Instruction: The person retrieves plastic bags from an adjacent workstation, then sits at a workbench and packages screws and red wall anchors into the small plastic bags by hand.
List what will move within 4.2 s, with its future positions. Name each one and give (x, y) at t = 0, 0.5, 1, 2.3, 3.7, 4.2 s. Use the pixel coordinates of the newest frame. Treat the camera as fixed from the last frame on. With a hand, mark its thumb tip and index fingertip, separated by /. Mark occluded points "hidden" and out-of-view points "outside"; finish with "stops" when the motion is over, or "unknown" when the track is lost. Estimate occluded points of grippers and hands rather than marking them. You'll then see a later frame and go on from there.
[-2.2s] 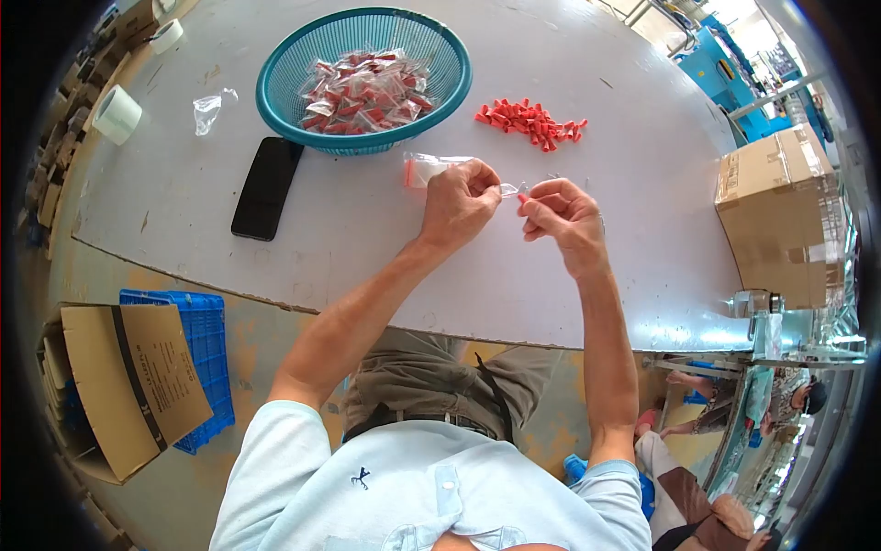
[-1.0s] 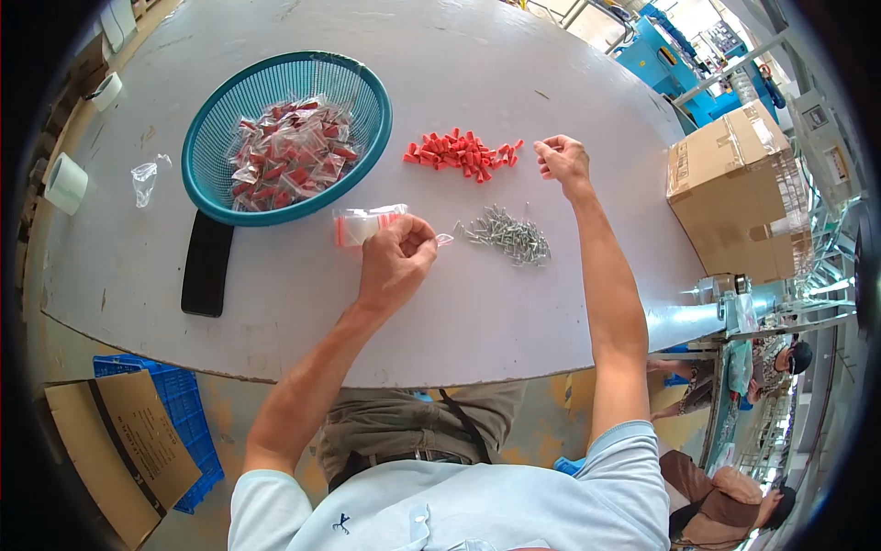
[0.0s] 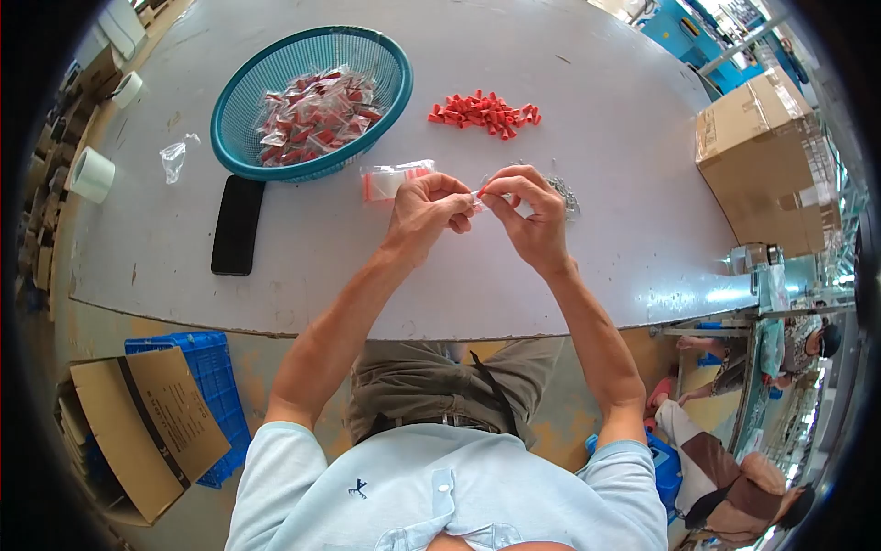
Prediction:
small clear zip bag: (475, 204) (492, 219) (483, 214) (490, 230) hidden hidden
left hand: (470, 197)/(470, 196) (484, 212)/(485, 210) (474, 205)/(474, 205) (494, 217)/(495, 215) (411, 224)/(413, 213) (398, 222)/(403, 198)
right hand: (486, 198)/(490, 192) (505, 217)/(507, 212) (500, 224)/(504, 221) (507, 221)/(502, 220) (441, 186)/(449, 183) (428, 192)/(422, 187)

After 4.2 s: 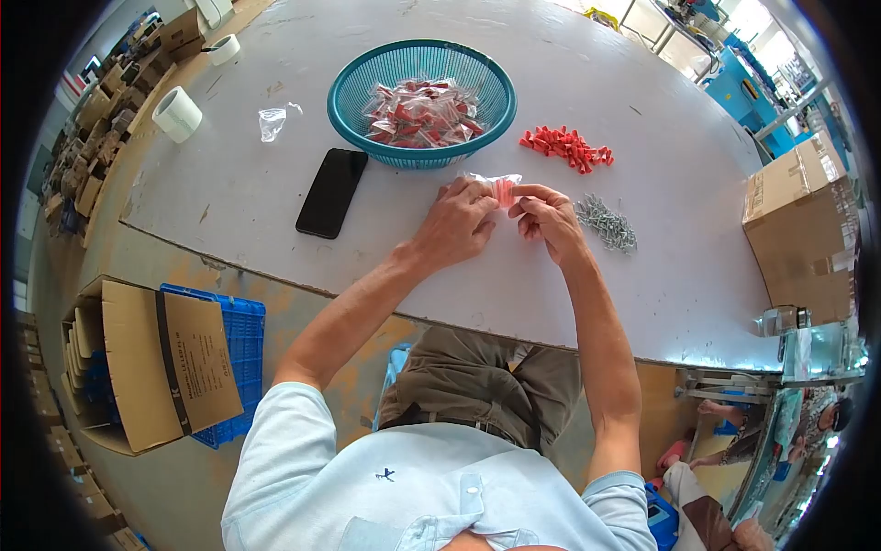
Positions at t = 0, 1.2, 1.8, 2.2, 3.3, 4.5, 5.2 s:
small clear zip bag: hidden hidden (511, 198) (514, 200) (567, 248) (555, 219) (568, 253)
left hand: (488, 222)/(496, 202) (495, 217)/(499, 206) (498, 214)/(509, 192) (500, 216)/(508, 196) (554, 250)/(561, 242) (546, 241)/(543, 236) (560, 261)/(559, 258)
right hand: (518, 202)/(513, 197) (516, 202)/(516, 204) (516, 204)/(517, 207) (524, 202)/(523, 207) (576, 251)/(573, 246) (567, 230)/(565, 233) (569, 264)/(566, 262)

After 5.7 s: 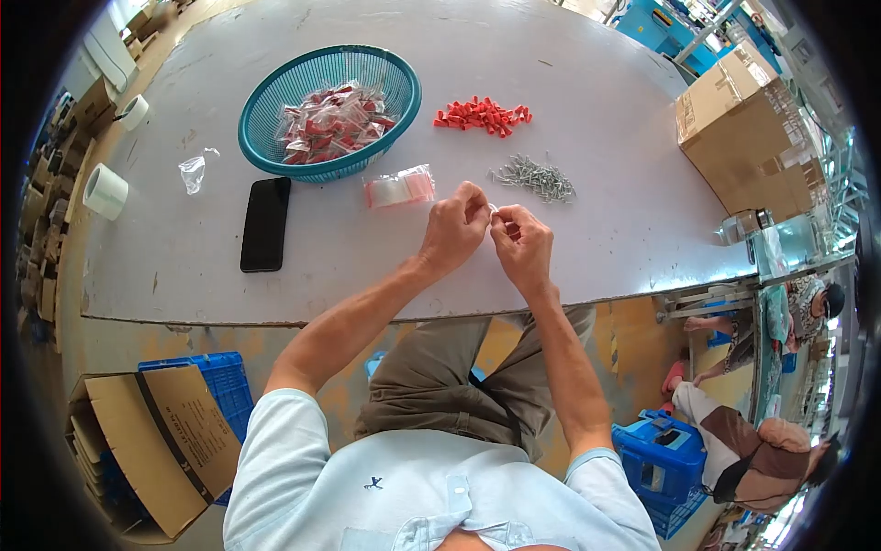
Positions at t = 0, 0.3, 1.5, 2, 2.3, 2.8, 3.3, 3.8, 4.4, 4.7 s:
small clear zip bag: (491, 211) (483, 191) (484, 188) (487, 188) (488, 191) (491, 200) (488, 201) (480, 190) stops
left hand: (484, 207)/(482, 202) (470, 194)/(475, 194) (474, 190)/(473, 189) (478, 192)/(475, 186) (478, 191)/(476, 186) (484, 201)/(484, 197) (483, 198)/(482, 195) (470, 190)/(469, 188) stops
right hand: (498, 219)/(501, 213) (524, 190)/(521, 179) (512, 179)/(516, 179) (508, 202)/(505, 201) (493, 205)/(492, 205) (502, 195)/(501, 197) (499, 194)/(496, 193) (505, 170)/(502, 164) (488, 163)/(487, 161) (484, 188)/(487, 179)

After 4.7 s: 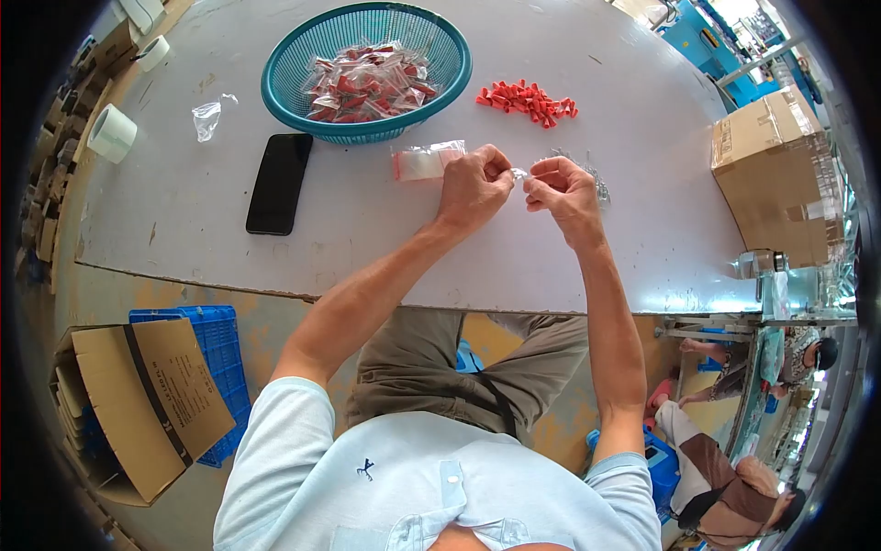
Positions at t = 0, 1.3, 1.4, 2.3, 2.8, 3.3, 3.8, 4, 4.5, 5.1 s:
small clear zip bag: (519, 175) (518, 168) (518, 167) (511, 164) (516, 164) (522, 181) (521, 174) (530, 187) (528, 191) (514, 194)
pair of red wall anchors: hidden hidden (557, 121) (570, 122) (541, 180) (529, 173) (524, 174) (522, 178) (519, 187) (515, 198)
right hand: (527, 180)/(530, 171) (553, 128)/(560, 118) (547, 126)/(554, 117) (563, 124)/(562, 118) (541, 178)/(540, 173) (533, 172)/(535, 170) (539, 179)/(543, 176) (533, 178)/(540, 168) (527, 181)/(524, 179) (526, 188)/(530, 183)

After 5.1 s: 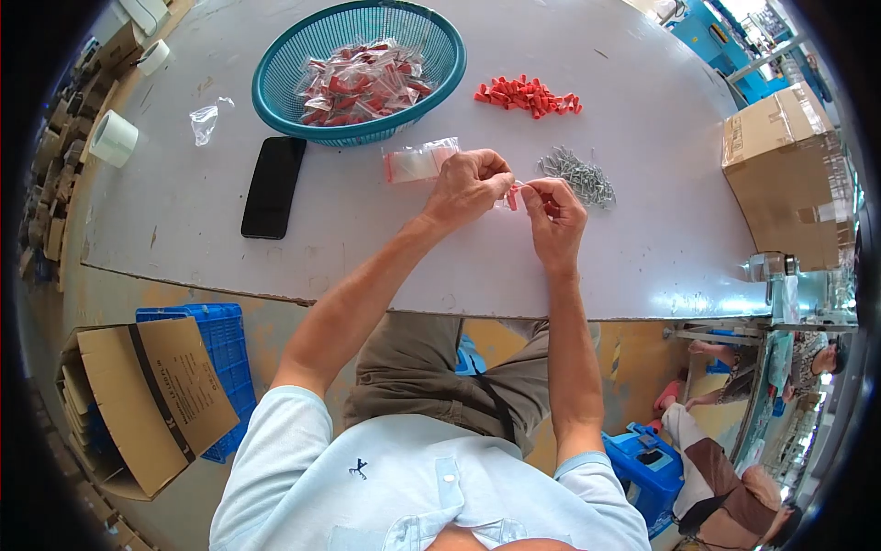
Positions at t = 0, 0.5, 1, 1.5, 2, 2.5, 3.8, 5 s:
small clear zip bag: (511, 196) (523, 198) (518, 202) (522, 200) (522, 196) (518, 200) (525, 208) hidden
left hand: (509, 176)/(506, 178) (521, 188)/(519, 182) (517, 195)/(518, 190) (517, 190)/(518, 186) (517, 188)/(518, 183) (514, 189)/(517, 185) (522, 193)/(523, 192) (434, 198)/(442, 180)
right hand: (523, 189)/(528, 184) (538, 191)/(540, 194) (530, 194)/(531, 193) (537, 191)/(536, 192) (536, 193)/(534, 194) (532, 193)/(533, 186) (537, 200)/(533, 198) (473, 150)/(472, 153)

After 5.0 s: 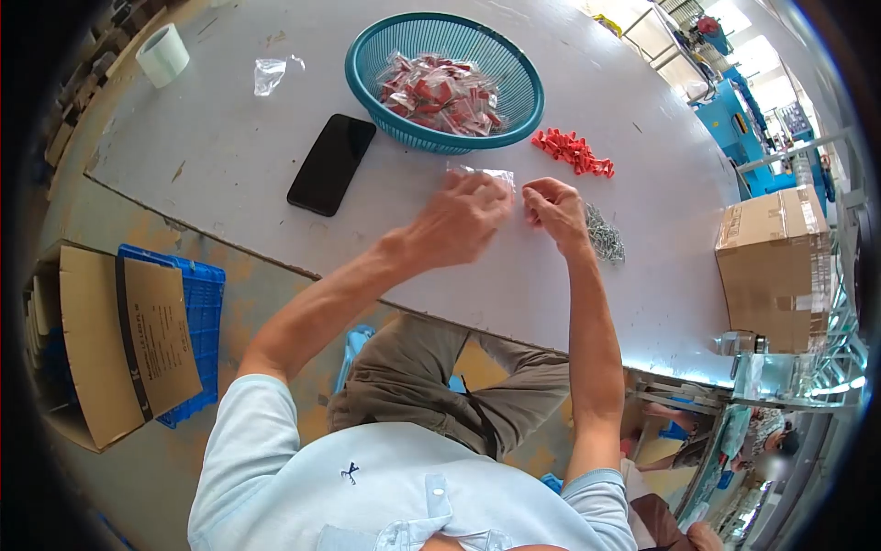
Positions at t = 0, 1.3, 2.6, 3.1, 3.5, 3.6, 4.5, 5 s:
small clear zip bag: hidden (500, 197) (519, 198) (540, 212) (564, 243) (565, 248) (559, 211) (563, 221)
left hand: (495, 222)/(507, 209) (484, 218)/(490, 208) (498, 235)/(511, 211) (512, 220)/(522, 201) (555, 241)/(559, 233) (558, 248)/(563, 241) (555, 223)/(548, 220) (558, 233)/(550, 230)
right hand: (527, 189)/(524, 191) (507, 194)/(507, 200) (526, 194)/(522, 194) (551, 215)/(550, 212) (569, 244)/(577, 239) (571, 252)/(580, 245) (558, 231)/(556, 229) (567, 229)/(560, 227)

